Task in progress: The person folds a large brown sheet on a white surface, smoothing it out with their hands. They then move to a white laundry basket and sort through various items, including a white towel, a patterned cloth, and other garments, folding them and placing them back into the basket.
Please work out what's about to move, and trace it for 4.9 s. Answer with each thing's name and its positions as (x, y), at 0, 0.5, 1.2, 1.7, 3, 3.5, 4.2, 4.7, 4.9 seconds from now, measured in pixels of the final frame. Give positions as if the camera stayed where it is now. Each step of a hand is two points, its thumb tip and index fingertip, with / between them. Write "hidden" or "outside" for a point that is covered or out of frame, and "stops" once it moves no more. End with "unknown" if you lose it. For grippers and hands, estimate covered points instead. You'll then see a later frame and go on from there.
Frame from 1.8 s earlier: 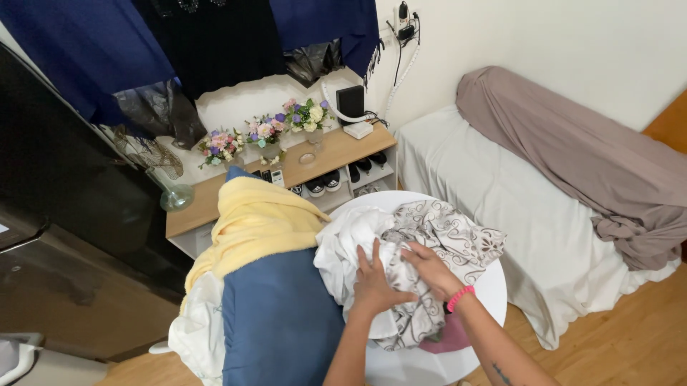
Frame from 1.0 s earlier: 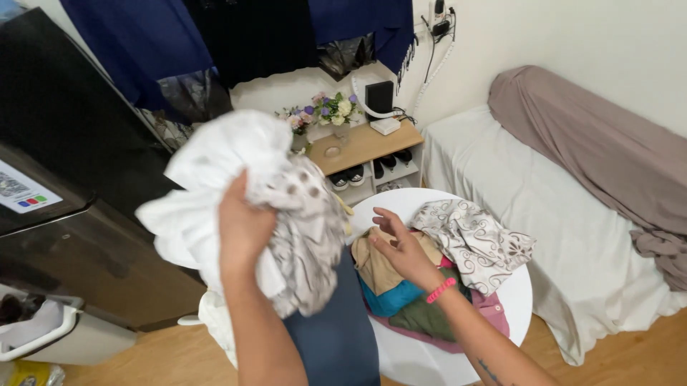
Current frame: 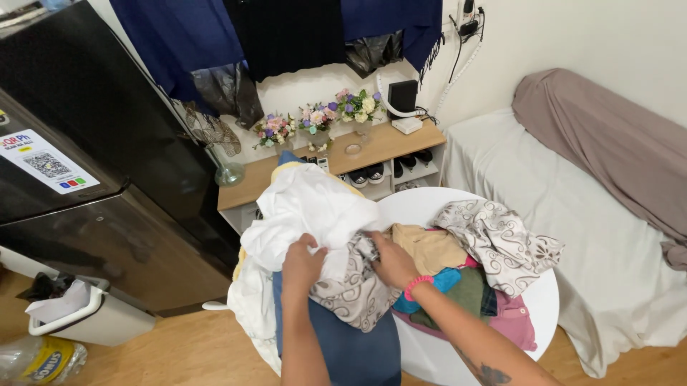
white cloth: (308, 214) (324, 212) (341, 216) (351, 219) stops
swirl-patterned cloth: (356, 287) (387, 243) (410, 287) (489, 268) stops
large swirl-patterned cloth: (488, 239) (488, 239) (488, 239) (469, 235) (460, 242) (477, 255) (463, 233) (497, 267) (514, 274)
left hand: (326, 250)/(313, 247) (323, 240)/(316, 242) (365, 254)/(347, 235) (421, 244)/(411, 223) (420, 224)/(420, 215) (442, 223)/(441, 230) (361, 197)/(376, 197) (477, 245)/(477, 244) (484, 245)/(489, 238)
right hand: (373, 263)/(373, 228) (431, 200)/(425, 188) (378, 267)/(364, 237) (476, 243)/(495, 221) (457, 236)/(460, 216) (459, 238)/(463, 236) (656, 228)/(656, 232) (497, 243)/(492, 217) (498, 255)/(481, 225)

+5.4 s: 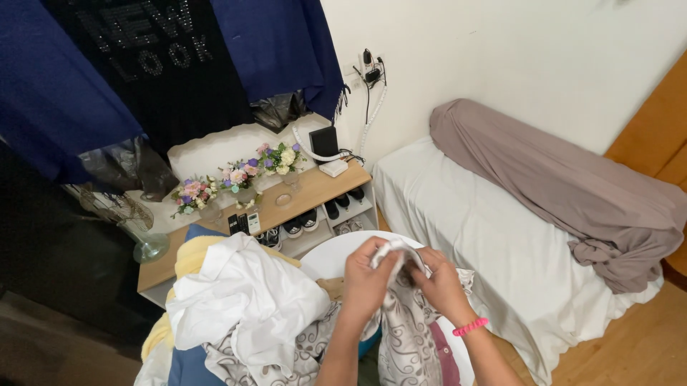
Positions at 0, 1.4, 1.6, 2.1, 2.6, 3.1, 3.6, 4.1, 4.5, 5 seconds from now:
large swirl-patterned cloth: (408, 327) (408, 325) (417, 315) (404, 293) (421, 298) (417, 284) (400, 300) (405, 310) (408, 314) (405, 307)
left hand: (397, 252)/(397, 253) (405, 275)/(405, 263) (413, 304)/(399, 277) (359, 236)/(369, 226) (402, 265)/(369, 237) (425, 284)/(412, 278) (356, 243)/(362, 242) (409, 268)/(405, 257) (399, 266)/(403, 259) (389, 257)/(394, 263)
right hand: (411, 269)/(408, 254) (415, 251)/(413, 245) (432, 230)/(428, 225) (426, 275)/(430, 244) (457, 238)/(442, 238) (451, 222)/(421, 221) (400, 295)/(397, 250) (410, 258)/(414, 264) (410, 257)/(405, 258) (431, 247)/(429, 250)

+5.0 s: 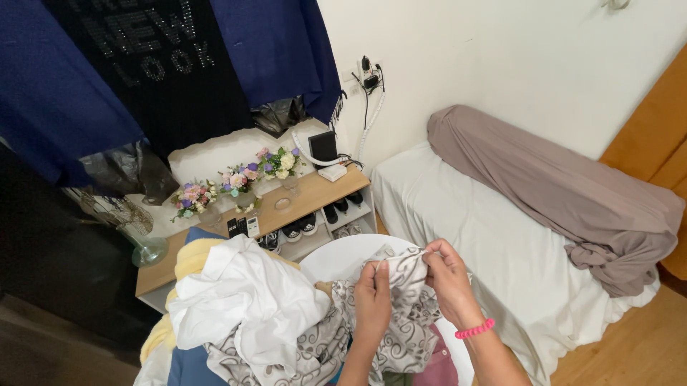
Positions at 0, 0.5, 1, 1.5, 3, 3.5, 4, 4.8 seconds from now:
large swirl-patterned cloth: (403, 313) (413, 299) (410, 304) (405, 321) (401, 326) (408, 300) (401, 303) (410, 312)
left hand: (385, 264)/(390, 270) (363, 279)/(360, 264) (376, 274)/(378, 271) (398, 291)/(387, 276) (402, 297)/(398, 273) (356, 281)/(343, 265) (359, 274)/(382, 277) (391, 292)/(393, 274)
right hand: (426, 253)/(424, 256) (469, 230)/(469, 228) (430, 257)/(447, 225) (415, 273)/(406, 265) (398, 311)/(395, 272) (439, 264)/(429, 247) (431, 276)/(448, 246) (449, 273)/(437, 257)

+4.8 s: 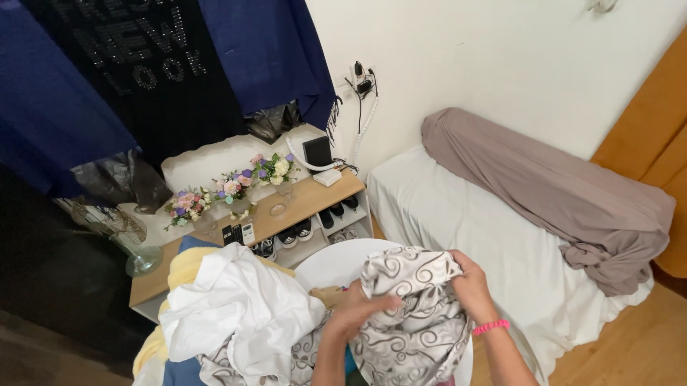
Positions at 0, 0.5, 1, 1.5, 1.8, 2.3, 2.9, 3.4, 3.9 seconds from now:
large swirl-patterned cloth: (411, 313) (415, 315) (404, 310) (394, 309) (402, 316) (405, 304) (400, 310) (385, 304) (412, 298)
left hand: (391, 293)/(394, 275) (395, 293)/(396, 284) (373, 273)/(388, 267) (371, 268)/(391, 264) (380, 284)/(383, 273) (369, 280)/(379, 276) (361, 271)/(385, 270) (347, 263)/(373, 255) (370, 308)/(381, 302)
right hand: (450, 273)/(439, 258) (447, 267)/(444, 259) (420, 281)/(426, 269) (399, 294)/(399, 274) (424, 277)/(415, 265) (442, 267)/(439, 254) (437, 268)/(439, 246) (400, 280)/(413, 290) (462, 221)/(453, 222)

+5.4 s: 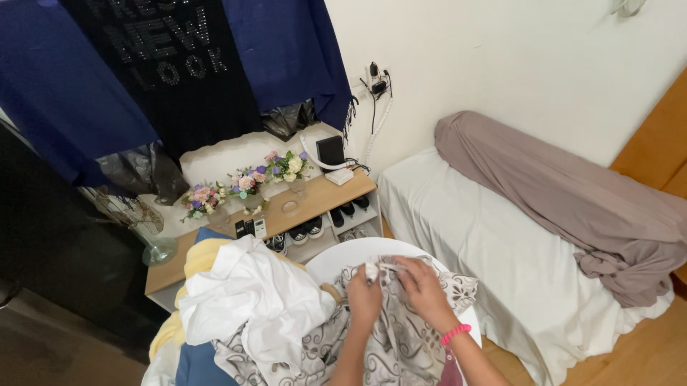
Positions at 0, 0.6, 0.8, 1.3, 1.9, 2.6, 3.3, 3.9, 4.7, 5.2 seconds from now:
large swirl-patterned cloth: (399, 327) (391, 313) (403, 311) (408, 307) (378, 296) (383, 295) (243, 252) (248, 299) (261, 298) (261, 298)
left hand: (378, 272)/(373, 266) (340, 254)/(321, 243) (394, 276)/(388, 265) (379, 252)/(375, 252) (303, 197)/(323, 200) (390, 192)/(390, 185) (91, 223)/(94, 215) (270, 287)/(246, 277) (395, 296)/(382, 268) (441, 316)/(432, 290)
right hand: (400, 275)/(397, 261) (430, 255)/(425, 255) (431, 245)/(423, 244) (443, 226)/(443, 224) (409, 250)/(410, 237) (387, 245)/(395, 212) (357, 218)/(348, 205) (329, 308)/(310, 276) (405, 297)/(409, 265) (453, 310)/(457, 283)

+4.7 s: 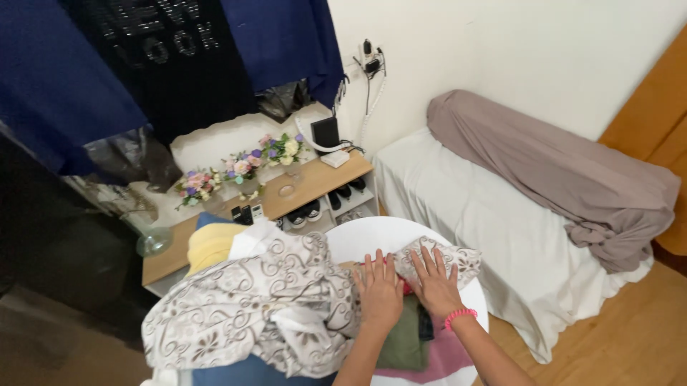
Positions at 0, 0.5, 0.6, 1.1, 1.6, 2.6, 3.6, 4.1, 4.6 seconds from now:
small swirl-patterned cloth: (440, 263) (440, 263) (440, 263) (449, 266) (454, 217) (434, 216) (422, 230) (428, 235) (428, 237)
left hand: (402, 283)/(387, 255) (445, 300)/(434, 274) (444, 297)/(434, 271) (419, 262)/(413, 256) (398, 205)/(401, 200) (428, 251)/(391, 237) (388, 209)/(387, 210) (424, 214)/(411, 208) (409, 209)/(413, 214)
right hand: (411, 284)/(414, 251) (457, 293)/(460, 266) (459, 293)/(459, 266) (462, 281)/(471, 258) (456, 259)/(462, 235) (471, 188)/(453, 188) (428, 234)/(420, 220) (426, 229)/(429, 245) (437, 224)/(429, 231)

